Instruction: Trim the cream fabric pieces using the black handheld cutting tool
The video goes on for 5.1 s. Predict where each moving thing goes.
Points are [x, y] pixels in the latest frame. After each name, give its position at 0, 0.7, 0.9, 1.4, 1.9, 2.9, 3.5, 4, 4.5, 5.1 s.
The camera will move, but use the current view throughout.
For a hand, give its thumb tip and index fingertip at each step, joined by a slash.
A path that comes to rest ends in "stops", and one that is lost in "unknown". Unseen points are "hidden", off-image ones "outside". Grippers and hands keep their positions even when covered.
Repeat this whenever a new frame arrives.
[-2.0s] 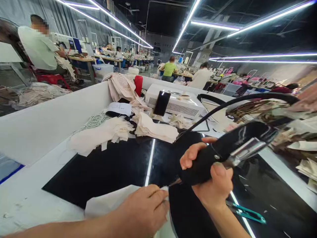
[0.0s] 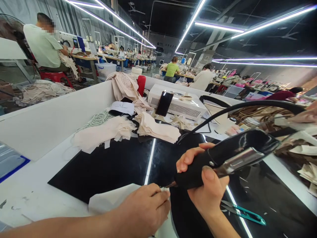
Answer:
black handheld cutting tool: [224, 158] outside outside [302, 210] [292, 200] [295, 199] [286, 198] [295, 206] [295, 207] [293, 205]
cream fabric piece: [125, 199] [150, 197] [130, 185] stops
left hand: [168, 206]/[165, 204] [161, 187]/[162, 180] [171, 206]/[172, 199] [173, 230]/[175, 213] [176, 236]/[176, 215] [177, 234]/[174, 214] [177, 232]/[175, 214] [175, 228]/[174, 213] [171, 228]/[170, 215] [169, 226]/[167, 218]
right hand: [203, 164]/[201, 148] [271, 222]/[261, 181] [276, 227]/[263, 185] [260, 216]/[253, 180] [250, 205]/[247, 175] [250, 202]/[247, 173] [238, 195]/[242, 173] [248, 205]/[246, 177] stops

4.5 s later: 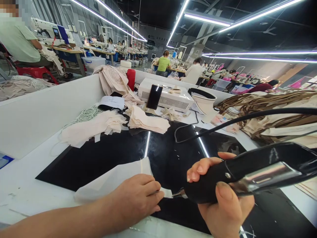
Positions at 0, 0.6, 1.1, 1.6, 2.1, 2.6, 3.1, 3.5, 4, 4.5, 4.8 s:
black handheld cutting tool: [250, 172] [249, 170] [249, 171] [232, 160] [238, 164] [248, 170] [243, 173] [246, 173] [255, 179] [247, 167] [244, 156]
cream fabric piece: [122, 176] [123, 177] [124, 176] [124, 175] [124, 176] [124, 176] [124, 175] [123, 174] [124, 174] [128, 172] [154, 178]
left hand: [161, 208]/[160, 198] [160, 207]/[158, 201] [158, 206]/[155, 200] [160, 207]/[157, 198] [159, 206]/[156, 197] [158, 205]/[154, 199] [160, 204]/[161, 196] [158, 202]/[154, 200] [157, 200]/[161, 197] [154, 197]/[161, 192] [147, 185]/[152, 189]
right hand: [217, 175]/[221, 156] [217, 175]/[220, 155] [215, 174]/[219, 155] [202, 163]/[206, 146] [205, 165]/[211, 149] [214, 172]/[218, 154] [212, 181]/[213, 157] [212, 176]/[215, 157] [219, 182]/[220, 160] [211, 169]/[217, 153] [217, 155]/[225, 145]

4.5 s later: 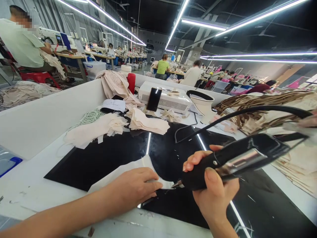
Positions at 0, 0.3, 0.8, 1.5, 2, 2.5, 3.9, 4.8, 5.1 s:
black handheld cutting tool: [234, 159] [233, 151] [222, 150] [216, 150] [216, 147] [218, 152] [217, 161] [238, 175] [238, 182]
cream fabric piece: [130, 171] [154, 176] [145, 194] [142, 195] [140, 196] [140, 196] [142, 197] [149, 191] [149, 191]
left hand: [155, 193]/[161, 188] [147, 182]/[153, 186] [162, 191]/[172, 173] [156, 196]/[167, 177] [158, 197]/[167, 177] [157, 196]/[168, 178] [157, 195]/[169, 172] [148, 177]/[159, 177] [148, 175]/[154, 180]
right hand: [203, 162]/[210, 148] [209, 151]/[217, 141] [201, 153]/[207, 140] [195, 153]/[202, 141] [195, 151]/[203, 139] [196, 157]/[202, 143] [194, 166]/[199, 150] [216, 183]/[211, 157] [220, 191]/[214, 162]

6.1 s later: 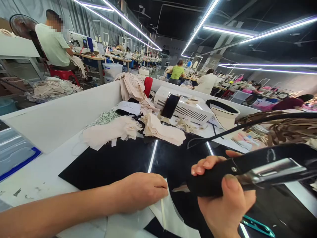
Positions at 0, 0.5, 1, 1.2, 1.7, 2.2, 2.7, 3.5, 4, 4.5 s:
black handheld cutting tool: [253, 172] [245, 167] [251, 171] [252, 175] [256, 177] [284, 191] outside outside [267, 190] [279, 196]
cream fabric piece: [158, 210] [158, 209] [158, 210] [158, 210] [158, 210] [161, 212] [166, 216] [164, 217] stops
left hand: [160, 194]/[163, 200] [162, 194]/[165, 201] [161, 193]/[165, 199] [162, 194]/[166, 201] [161, 193]/[165, 200] [163, 197]/[168, 201] [164, 210]/[168, 214] [164, 215]/[169, 219] [163, 214]/[168, 218] [162, 214]/[167, 218]
right hand: [223, 168]/[228, 154] [217, 166]/[222, 152] [219, 168]/[224, 154] [220, 173]/[224, 157] [222, 176]/[226, 159] [241, 186]/[243, 167] outside/[278, 204] [276, 233]/[270, 199] [230, 192]/[229, 169] [237, 195]/[236, 173]

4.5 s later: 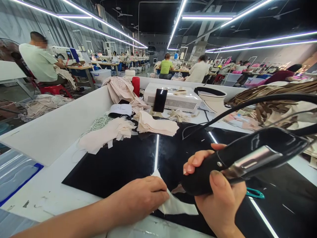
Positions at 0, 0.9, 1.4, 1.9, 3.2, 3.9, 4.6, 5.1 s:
black handheld cutting tool: [240, 157] [281, 185] [280, 186] [258, 173] hidden [255, 140] stops
cream fabric piece: [164, 203] [148, 187] [144, 190] [144, 190] [127, 187] [162, 177] [155, 125] [157, 128]
left hand: [163, 199]/[168, 203] [171, 207]/[177, 209] [169, 211]/[178, 211] [170, 213]/[179, 211] [171, 191]/[167, 187] [161, 173]/[159, 173] [150, 112]/[148, 112] [150, 116]/[148, 113]
right hand: [210, 164]/[211, 148] [235, 187]/[237, 164] [236, 188]/[240, 166] [222, 181]/[224, 159] unknown

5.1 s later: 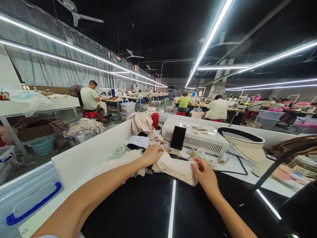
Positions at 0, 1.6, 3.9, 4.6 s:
cream fabric piece: [176, 167] [172, 174] stops
cream fabric piece: hidden [116, 231] hidden outside
left hand: [168, 152]/[166, 149] [129, 201]/[121, 209] unknown
right hand: [191, 161]/[194, 160] outside unknown

